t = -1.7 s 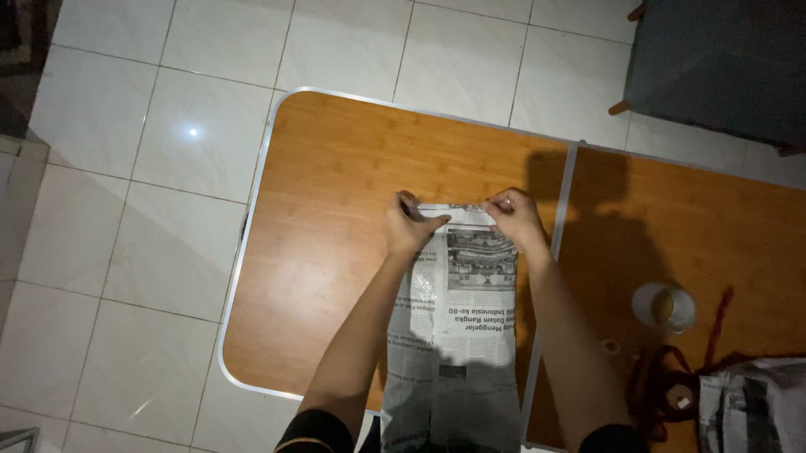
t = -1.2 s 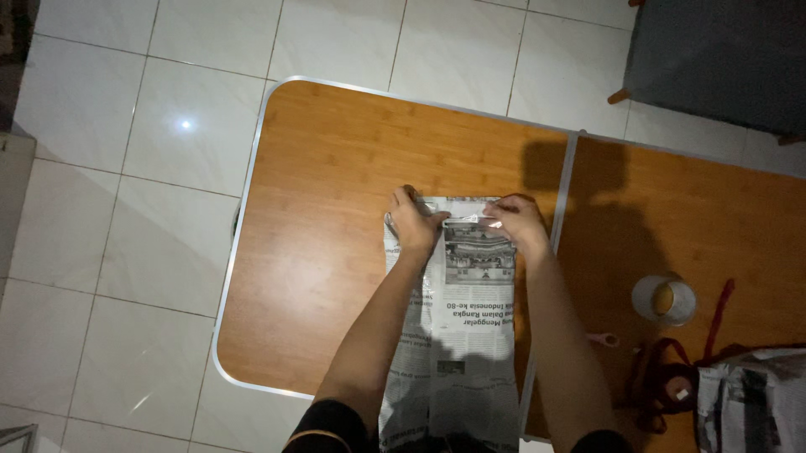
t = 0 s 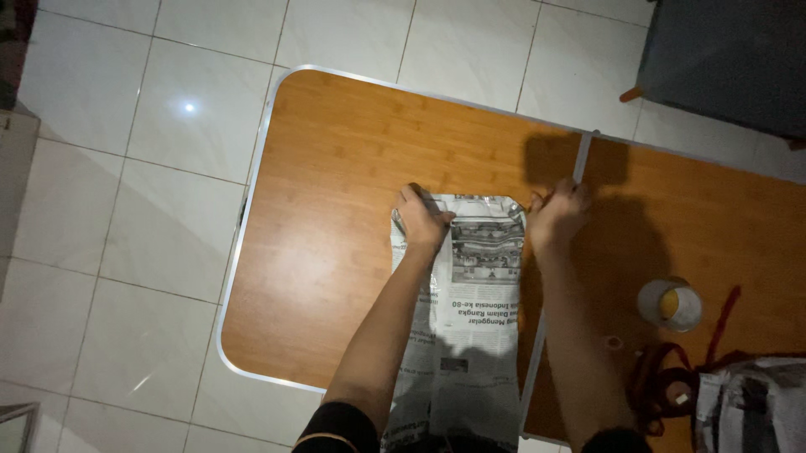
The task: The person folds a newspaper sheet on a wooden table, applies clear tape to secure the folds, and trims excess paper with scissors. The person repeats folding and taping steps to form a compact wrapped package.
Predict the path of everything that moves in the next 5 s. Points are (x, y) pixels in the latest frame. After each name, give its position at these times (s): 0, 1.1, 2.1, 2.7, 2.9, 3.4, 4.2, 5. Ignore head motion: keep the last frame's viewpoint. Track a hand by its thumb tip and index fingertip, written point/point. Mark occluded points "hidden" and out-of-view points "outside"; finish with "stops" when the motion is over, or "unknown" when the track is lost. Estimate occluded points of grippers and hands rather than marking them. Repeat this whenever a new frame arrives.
left hand: (451, 216)/(420, 192) (423, 196)/(419, 199) (443, 230)/(441, 196) (433, 233)/(423, 199) (435, 233)/(424, 199) (410, 231)/(400, 210) (420, 210)/(409, 219) (446, 229)/(436, 195)
right hand: (540, 188)/(554, 187) (442, 237)/(459, 209) (446, 239)/(459, 212) (459, 231)/(493, 199) (462, 223)/(501, 197) (496, 215)/(513, 198) (536, 277)/(520, 271) (467, 228)/(502, 197)

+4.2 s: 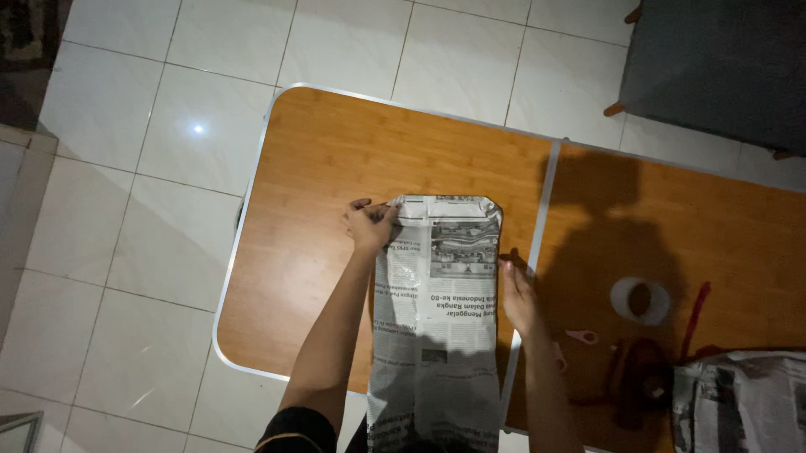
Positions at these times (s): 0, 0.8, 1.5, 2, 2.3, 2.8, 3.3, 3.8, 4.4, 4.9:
folded newspaper package: (436, 322) (441, 318) (436, 325) (438, 328) (450, 335) (490, 320) (509, 349) (498, 350) (461, 172) (446, 163)
left hand: (402, 205)/(393, 215) (427, 223)/(418, 192) (349, 331)/(347, 334) (394, 386)/(396, 377) (382, 344)/(389, 337) (341, 252)/(349, 269) (352, 272)/(359, 289) (354, 294)/(360, 297) (385, 103)/(392, 113) (388, 318)/(377, 268)
right hand: (511, 264)/(499, 261) (444, 219)/(478, 191) (488, 354)/(501, 345) (487, 380)/(490, 362) (543, 351)/(576, 300) (654, 257)/(674, 191) (710, 306)/(721, 226) (650, 301)/(660, 229) (475, 253)/(504, 217) (481, 236)/(505, 221)

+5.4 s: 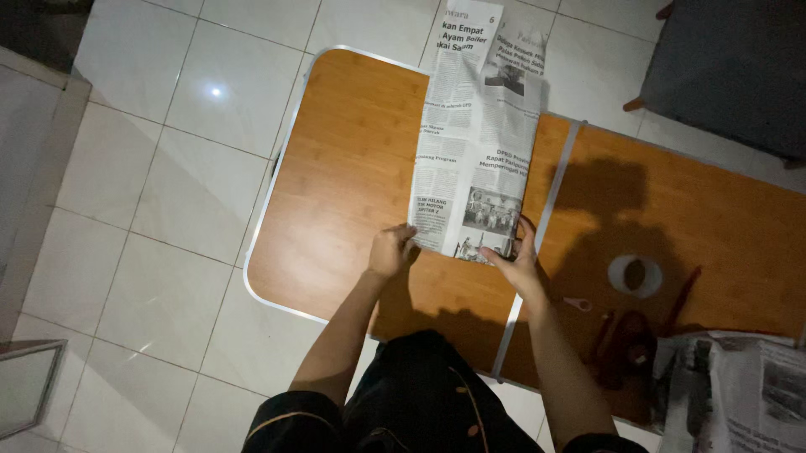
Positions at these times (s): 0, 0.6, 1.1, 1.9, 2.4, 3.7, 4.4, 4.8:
folded newspaper package: (479, 136) (476, 138) (478, 144) (453, 219) (495, 233) (377, 257) (442, 231) (456, 221)
left hand: (414, 240)/(416, 226) (424, 251)/(424, 237) (410, 249)/(413, 235) (408, 190)/(403, 207) (399, 265)/(404, 251) (434, 302)/(425, 292) (383, 269)/(390, 256) (417, 181)/(421, 187)
right hand: (482, 250)/(518, 216) (481, 251)/(517, 218) (483, 271)/(516, 228) (502, 201)/(499, 208) (546, 290)/(541, 285) (371, 353)/(372, 320) (498, 255)/(502, 223) (502, 244)/(503, 235)

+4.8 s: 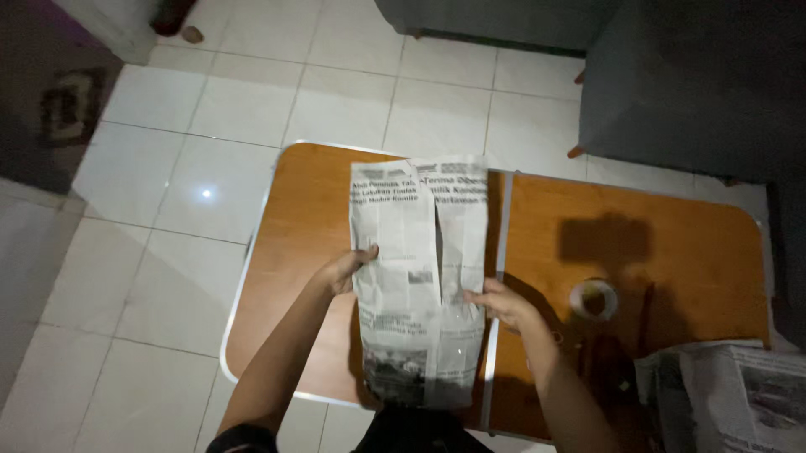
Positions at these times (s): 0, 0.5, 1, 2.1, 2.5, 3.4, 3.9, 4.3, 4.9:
folded newspaper package: (419, 279) (431, 271) (422, 292) (434, 283) (434, 283) (434, 283) (434, 283) (434, 288) (426, 296)
left hand: (377, 248)/(384, 252) (392, 281)/(369, 277) (397, 337)/(351, 312) (420, 275)/(394, 246) (425, 275)/(392, 247) (449, 255)/(433, 219) stops
right hand: (464, 295)/(467, 286) (472, 279)/(484, 288) (451, 329)/(484, 323) (383, 224)/(371, 200) (388, 200)/(390, 171) (431, 223)/(435, 196) (444, 209)/(451, 182) (437, 205)/(444, 199) (443, 213)/(443, 206)

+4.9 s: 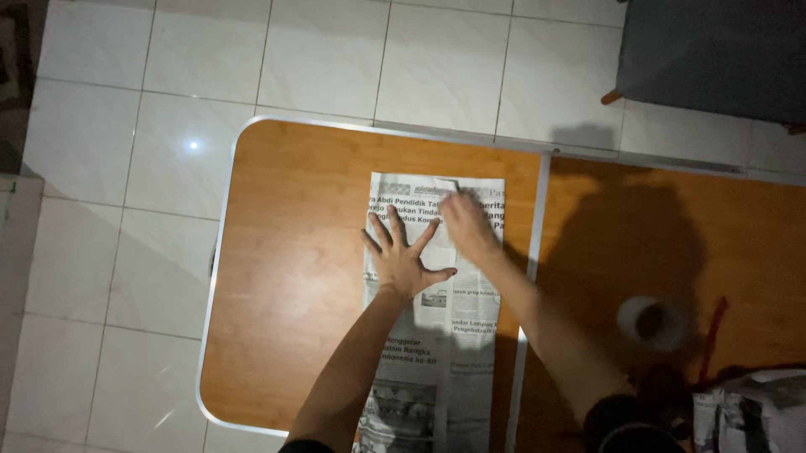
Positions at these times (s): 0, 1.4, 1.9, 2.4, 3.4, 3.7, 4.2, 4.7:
roll of clear tape: (652, 322) (564, 307) (517, 341) (636, 428) outside outside outside outside
left hand: (454, 274)/(435, 221) (482, 299)/(467, 251) (495, 307)/(523, 325) (630, 414)/(614, 392) outside/(674, 439) outside outside outside
right hand: (446, 209)/(445, 200) (553, 327)/(552, 322) (519, 378)/(535, 356) (648, 450)/(646, 422) outside outside outside outside

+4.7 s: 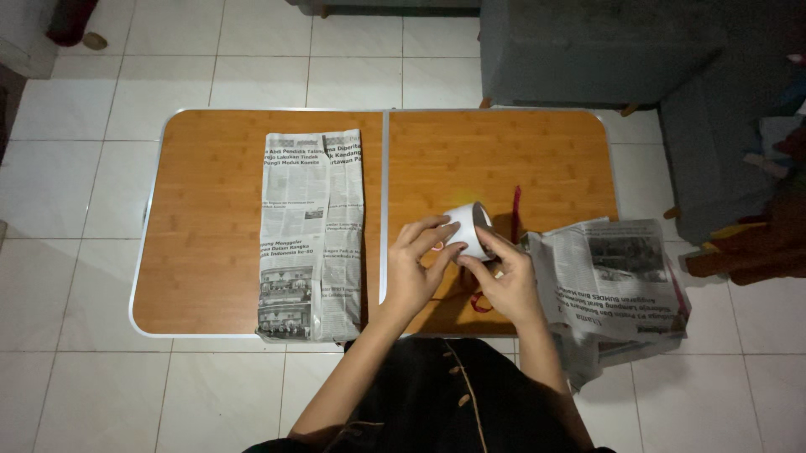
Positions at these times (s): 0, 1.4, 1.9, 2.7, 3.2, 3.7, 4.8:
roll of clear tape: (469, 232) (487, 227) (485, 227) (487, 228) (485, 225) (485, 222) (402, 224)
left hand: (460, 247)/(456, 225) (471, 231)/(474, 219) (463, 229)/(468, 222) (470, 235)/(473, 218) (472, 240)/(468, 222) (468, 237)/(466, 227) (379, 222)/(381, 210)
right hand: (464, 259)/(472, 226) (470, 249)/(484, 222) (467, 252)/(476, 225) (469, 250)/(482, 222) (472, 247)/(482, 216) (468, 245)/(479, 215) (393, 238)/(400, 206)

